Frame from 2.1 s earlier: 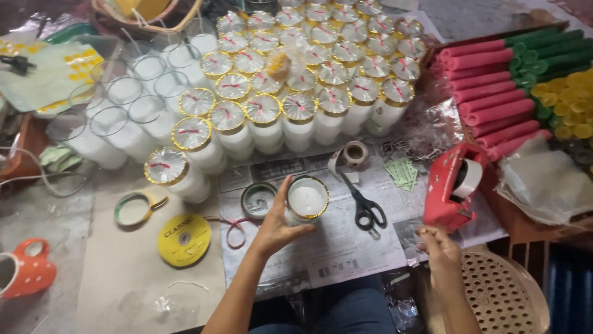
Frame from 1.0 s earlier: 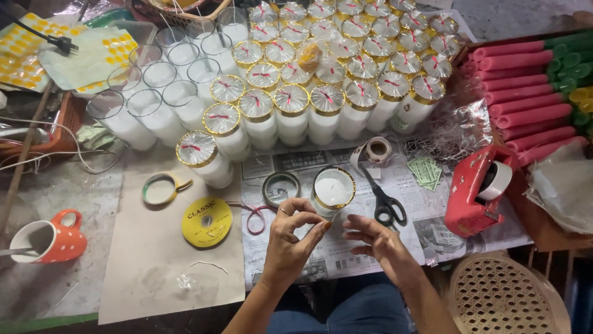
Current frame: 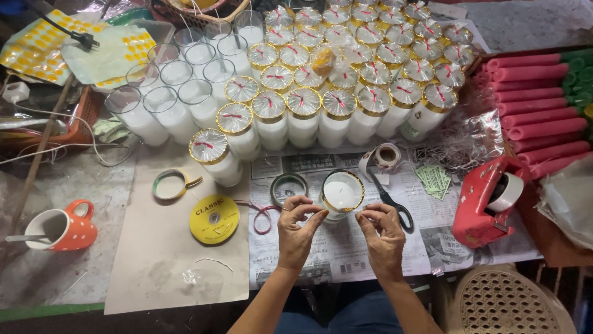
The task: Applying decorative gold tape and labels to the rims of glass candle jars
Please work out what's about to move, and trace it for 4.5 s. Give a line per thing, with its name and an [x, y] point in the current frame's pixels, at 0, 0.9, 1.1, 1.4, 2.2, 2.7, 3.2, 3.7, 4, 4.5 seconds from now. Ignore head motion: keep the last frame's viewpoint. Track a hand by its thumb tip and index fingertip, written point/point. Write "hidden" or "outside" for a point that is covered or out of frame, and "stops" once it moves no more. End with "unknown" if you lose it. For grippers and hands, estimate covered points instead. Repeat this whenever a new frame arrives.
strip of clear tape: hidden hidden hidden hidden hidden hidden hidden [393, 236] [354, 222] [359, 230]
left hand: [326, 212]/[324, 210] [320, 200]/[319, 197] [333, 217]/[336, 211] [337, 205]/[335, 212] [357, 203]/[348, 201] [328, 214]/[321, 197] [308, 205]/[310, 194] [350, 216]/[327, 169] [320, 213]/[320, 209] [347, 233]/[342, 233]
right hand: [358, 217]/[357, 215] [366, 209]/[365, 204] [352, 223]/[351, 216] [343, 212]/[345, 210] [526, 228]/[526, 224] [515, 208]/[513, 211] [465, 242]/[466, 243] [409, 235]/[397, 239] [368, 221]/[360, 234] [389, 215]/[372, 215]

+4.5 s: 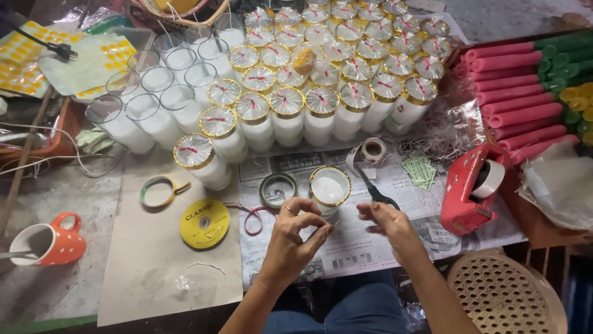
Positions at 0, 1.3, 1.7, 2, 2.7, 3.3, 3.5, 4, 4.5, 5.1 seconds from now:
strip of clear tape: [343, 225] [329, 209] [328, 204] [329, 203] [327, 202] hidden hidden hidden hidden hidden
left hand: [332, 228]/[327, 229] [312, 209]/[310, 207] [314, 202]/[312, 200] [315, 200]/[312, 198] [322, 204]/[324, 197] [336, 208]/[328, 205] [345, 201]/[336, 198] [322, 206]/[315, 191] [296, 207]/[289, 211] [349, 209]/[310, 170]
right hand: [374, 207]/[358, 209] [345, 211]/[344, 209] [342, 207]/[345, 204] [346, 205]/[355, 195] [332, 209]/[330, 202] [400, 194]/[403, 179] [512, 201]/[518, 190] [493, 200]/[490, 200] [459, 229]/[460, 229] [378, 216]/[365, 224]

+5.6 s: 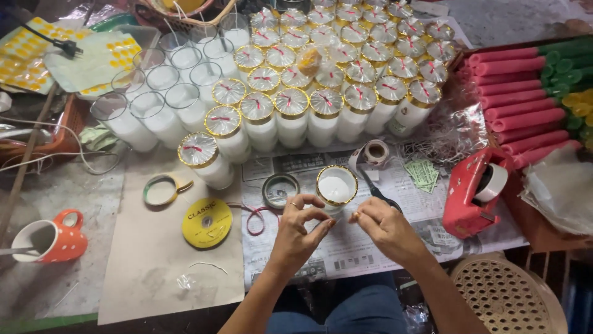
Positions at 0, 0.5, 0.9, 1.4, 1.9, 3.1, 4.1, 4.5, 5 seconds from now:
strip of clear tape: [344, 220] [340, 218] [334, 209] [335, 203] [334, 199] hidden hidden hidden hidden
left hand: [335, 221]/[330, 222] [329, 218]/[327, 219] [318, 208]/[317, 207] [319, 200]/[318, 200] [318, 192]/[314, 190] [331, 204]/[324, 204] [304, 216]/[306, 197] [290, 215]/[284, 195] [291, 218]/[291, 208]
right hand: [355, 212]/[353, 225] [357, 232]/[345, 217] [350, 211]/[349, 210] [350, 206]/[349, 204] [357, 198]/[357, 196] [339, 203]/[344, 203] [405, 220]/[403, 209] [560, 202]/[569, 207] [546, 198]/[547, 194]

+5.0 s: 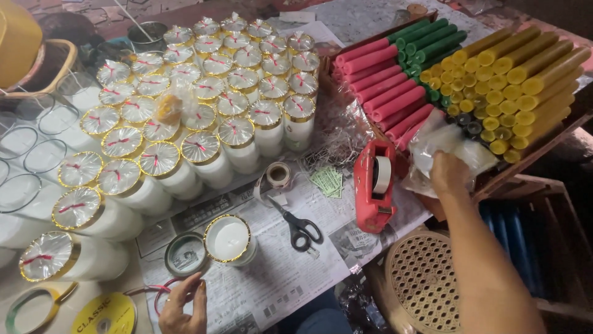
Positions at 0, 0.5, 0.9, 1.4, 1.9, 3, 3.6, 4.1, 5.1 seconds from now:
clear plastic wrapping bag: [445, 153] [447, 153] [449, 153] [371, 287] [320, 275] [277, 317] [226, 322] [266, 292] [250, 302]
left hand: [202, 285]/[199, 274] [194, 287]/[190, 279] [177, 284]/[168, 275] [295, 257]/[283, 223] [233, 280]/[237, 291] outside [199, 287]/[193, 295] outside/[276, 333] [217, 325]/[228, 313]
right hand: [439, 166]/[439, 162] [469, 142]/[472, 147] [454, 129]/[475, 137] [312, 242]/[313, 243] [349, 221]/[347, 229] [269, 292]/[266, 274] outside [276, 281]/[277, 282] [268, 292]/[264, 266]

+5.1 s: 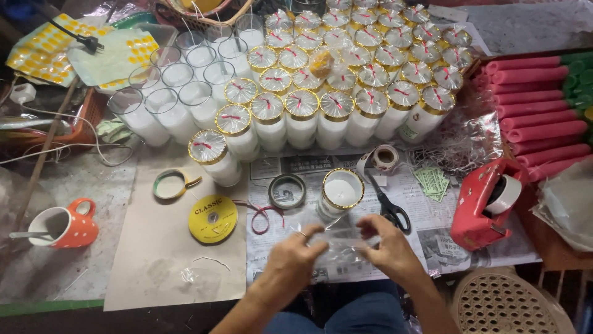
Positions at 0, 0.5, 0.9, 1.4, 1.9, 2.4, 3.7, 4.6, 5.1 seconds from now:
gold-rimmed glass candle jar: [340, 195] [345, 194] [394, 198] [359, 218] [344, 194] [344, 194] [344, 194] [349, 198] [350, 204]
clear plastic wrapping bag: [338, 249] [299, 202] [336, 223] [332, 224] [339, 212] [342, 205] [352, 177] [349, 189] [345, 200]
left hand: [308, 253]/[322, 247] [281, 221]/[295, 204] [329, 229]/[335, 205] [332, 227]/[330, 189] [322, 192]/[315, 169] [323, 193]/[324, 189] [321, 155]/[328, 155] [351, 155]/[347, 165] [323, 153]/[325, 164]
right hand: [353, 249]/[355, 227] [332, 210]/[340, 168] [412, 210]/[448, 182] [359, 238]/[394, 203] [366, 188]/[372, 161] [373, 187]/[368, 184] [403, 165]/[406, 162] [379, 227]/[386, 196] [399, 220]/[394, 220]

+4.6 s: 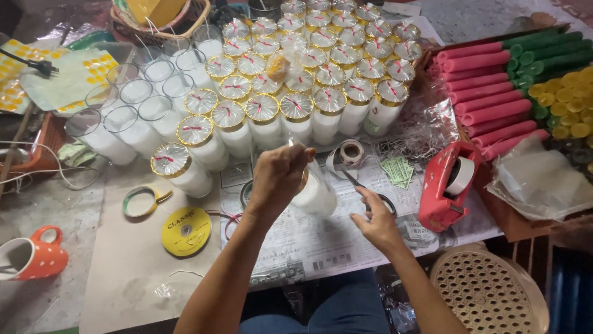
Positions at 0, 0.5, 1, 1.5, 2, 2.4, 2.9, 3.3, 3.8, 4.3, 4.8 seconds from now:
gold-rimmed glass candle jar: [312, 192] [317, 199] [302, 200] [315, 206] stops
clear plastic wrapping bag: [309, 184] [312, 195] [295, 199] [306, 207] [308, 207] [307, 207] [301, 207] [315, 206] stops
left hand: [308, 151]/[307, 161] [281, 152]/[286, 162] [245, 177]/[254, 186] [251, 197]/[260, 201] [268, 211]/[264, 202] [248, 197]/[247, 201] [236, 197]/[234, 199] [296, 205]/[293, 198] [295, 213]/[292, 203] [292, 208]/[288, 209] [292, 203]/[284, 206]
right hand: [352, 218]/[355, 188] [369, 209]/[364, 209] [347, 194]/[346, 195] [364, 189]/[364, 189] [366, 195]/[365, 193] [366, 196]/[364, 194] [368, 192]/[365, 190] [368, 195]/[364, 192] [344, 207]/[342, 195] [348, 204]/[350, 203] [346, 198]/[352, 201]

